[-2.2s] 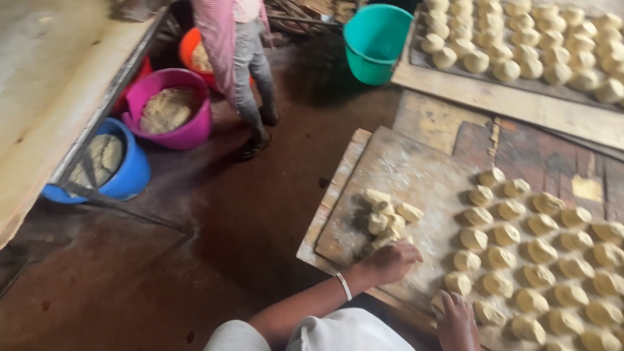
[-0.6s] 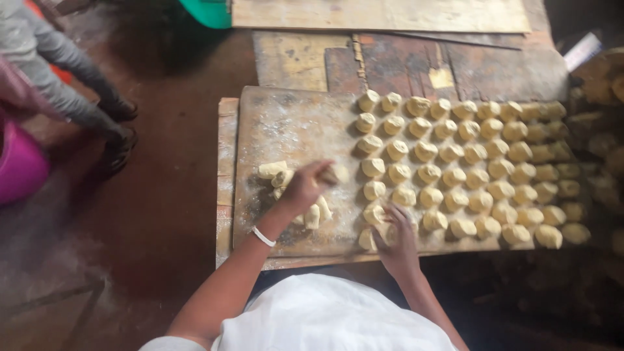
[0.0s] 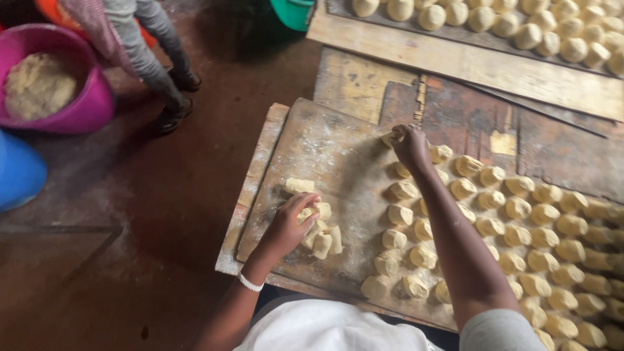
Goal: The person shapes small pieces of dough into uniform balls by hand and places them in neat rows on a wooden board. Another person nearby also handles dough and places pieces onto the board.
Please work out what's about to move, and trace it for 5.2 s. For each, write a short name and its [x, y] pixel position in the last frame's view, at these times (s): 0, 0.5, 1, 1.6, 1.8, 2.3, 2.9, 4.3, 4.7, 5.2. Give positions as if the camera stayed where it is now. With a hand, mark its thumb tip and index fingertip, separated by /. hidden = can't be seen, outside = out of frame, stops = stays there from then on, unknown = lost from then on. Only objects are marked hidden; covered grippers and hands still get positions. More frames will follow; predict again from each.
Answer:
pale dough piece: [334, 239] [334, 239] [334, 239] [334, 239] [334, 239] [351, 235] [350, 233] [387, 156] [388, 163] [388, 163]
left hand: [317, 216]/[318, 195] [315, 215]/[318, 204] [310, 216]/[318, 205] [314, 248]/[329, 230] [328, 263]/[327, 233] [309, 262]/[318, 238] [330, 241]/[329, 230] [312, 250]/[333, 235] [313, 251]/[321, 247] [312, 258]/[292, 238]
right hand: [394, 138]/[396, 127] [389, 131]/[391, 124] [385, 132]/[386, 120] [329, 253]/[341, 245] [332, 250]/[342, 241] [358, 235]/[356, 230] [356, 234]/[353, 227] [387, 158]/[384, 150] [374, 187]/[373, 175] [315, 258]/[327, 232]

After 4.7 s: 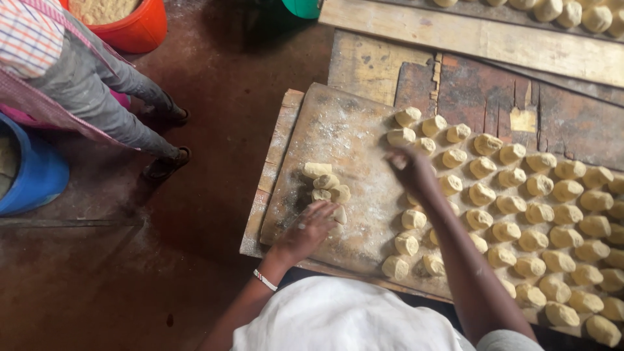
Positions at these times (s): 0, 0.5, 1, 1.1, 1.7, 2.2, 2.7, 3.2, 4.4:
pale dough piece: hidden [338, 222] [343, 220] [353, 219] [391, 158] [391, 160] stops
pale dough piece: hidden [320, 227] [325, 226] [325, 222] [318, 237] [323, 236] [357, 219] [396, 175] [389, 188]
left hand: [329, 229]/[337, 224] [329, 236]/[308, 217] [332, 236]/[326, 219] [330, 232]/[325, 216] [323, 235]/[324, 223] [328, 234]/[329, 224] [337, 218]/[352, 219] [339, 226]/[346, 222] [318, 202]/[307, 190]
right hand: [387, 164]/[385, 153] [331, 235]/[341, 210] [341, 233]/[349, 218] [348, 227]/[356, 214] [388, 161]/[389, 146] [396, 158]/[385, 152] [351, 230]/[355, 209] [394, 180]/[396, 174] [401, 186]/[388, 175]

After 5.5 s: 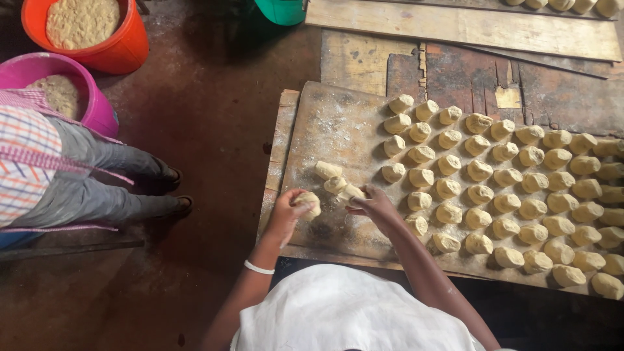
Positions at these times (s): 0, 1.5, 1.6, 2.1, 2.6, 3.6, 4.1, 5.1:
pale dough piece: [350, 194] [389, 193] stops
pale dough piece: [307, 204] [326, 220] [327, 219] [360, 218] [387, 223] [378, 219] stops
pale dough piece: [334, 184] [334, 184] [334, 184] [334, 184] [334, 184] [332, 226] [340, 231] [370, 97]
pale dough piece: [328, 170] [328, 170] [328, 170] [328, 170] [328, 170] [320, 215] [305, 237] [301, 164]
left hand: [312, 202]/[309, 192] [334, 205]/[336, 206] [335, 204]/[336, 207] [347, 212]/[357, 218] [348, 210]/[350, 201] [314, 217]/[317, 200] [300, 216]/[309, 217] [294, 176]/[306, 175]
right hand: [348, 197]/[351, 191] [386, 197]/[384, 182] [383, 194]/[379, 178] [352, 228]/[353, 210] [394, 236]/[388, 212] [340, 229]/[354, 203] [338, 234]/[346, 215] [374, 99]/[368, 89]

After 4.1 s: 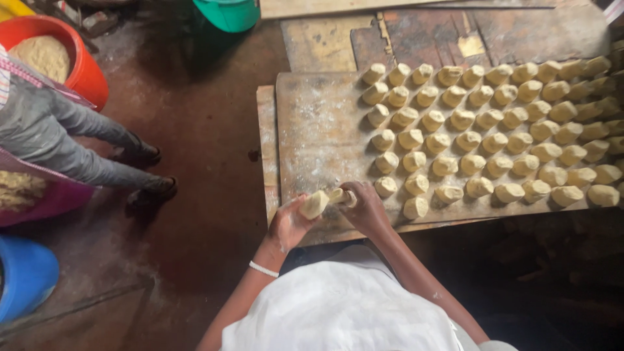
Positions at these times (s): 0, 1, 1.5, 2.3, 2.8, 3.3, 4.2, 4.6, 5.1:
pale dough piece: [343, 198] [341, 74] stops
pale dough piece: [313, 205] [301, 167] [305, 167] [350, 99] [340, 99] [336, 99] [346, 101] stops
left hand: [300, 196]/[309, 196] [287, 158]/[297, 155] [291, 159]/[302, 156] [298, 158]/[312, 154] [291, 162]/[304, 158] [295, 163]/[308, 159] [293, 196]/[304, 193] [306, 185]/[311, 180] [345, 190]/[345, 186]
right hand: [341, 206]/[344, 186] [344, 73]/[336, 65] [329, 74]/[325, 64] [343, 101]/[339, 91] [339, 96]/[333, 87] [339, 99]/[330, 92] [485, 192]/[485, 184] [509, 215]/[508, 207] [536, 196]/[536, 185]

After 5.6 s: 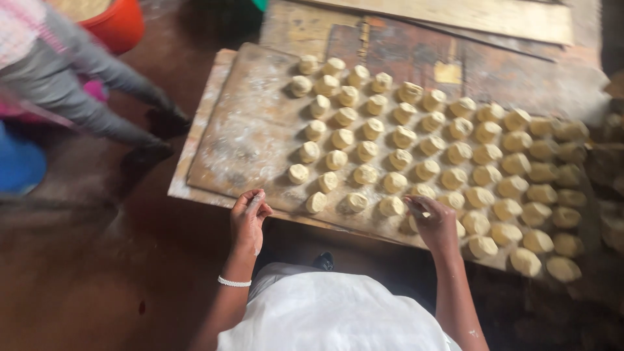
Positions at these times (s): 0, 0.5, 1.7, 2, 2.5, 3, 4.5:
left hand: [261, 194]/[261, 193] [253, 205]/[252, 202] [281, 181]/[269, 170] [279, 184]/[271, 173] [276, 178]/[268, 167] stops
right hand: [407, 205]/[409, 197] [414, 189]/[415, 175] [357, 202]/[363, 186] [357, 202]/[364, 186] [361, 211]/[371, 197] [360, 216]/[366, 197] [353, 198]/[354, 188]

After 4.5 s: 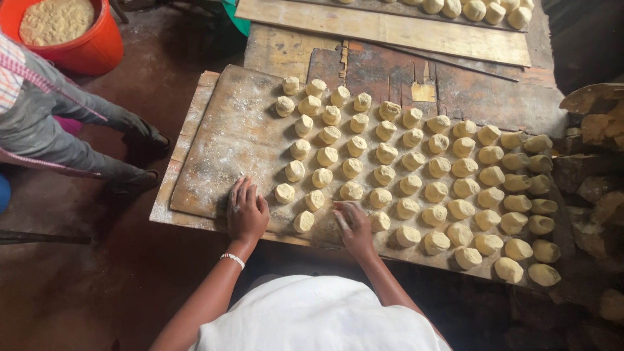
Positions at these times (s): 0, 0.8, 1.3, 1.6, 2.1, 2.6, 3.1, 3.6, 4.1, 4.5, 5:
pale dough piece: [487, 218] [487, 218] [487, 218] [487, 218] [487, 218] [487, 218] [487, 218] [487, 218] [487, 218] [520, 204] [523, 198]
right hand: [336, 215]/[337, 206] [343, 187]/[338, 186] [340, 187]/[336, 183] [340, 183]/[336, 178] [352, 168]/[355, 159] [340, 170]/[343, 160] [361, 163]/[367, 149] [505, 206]/[539, 211] [513, 211]/[528, 207] [516, 209]/[523, 204] [513, 220]/[521, 200]

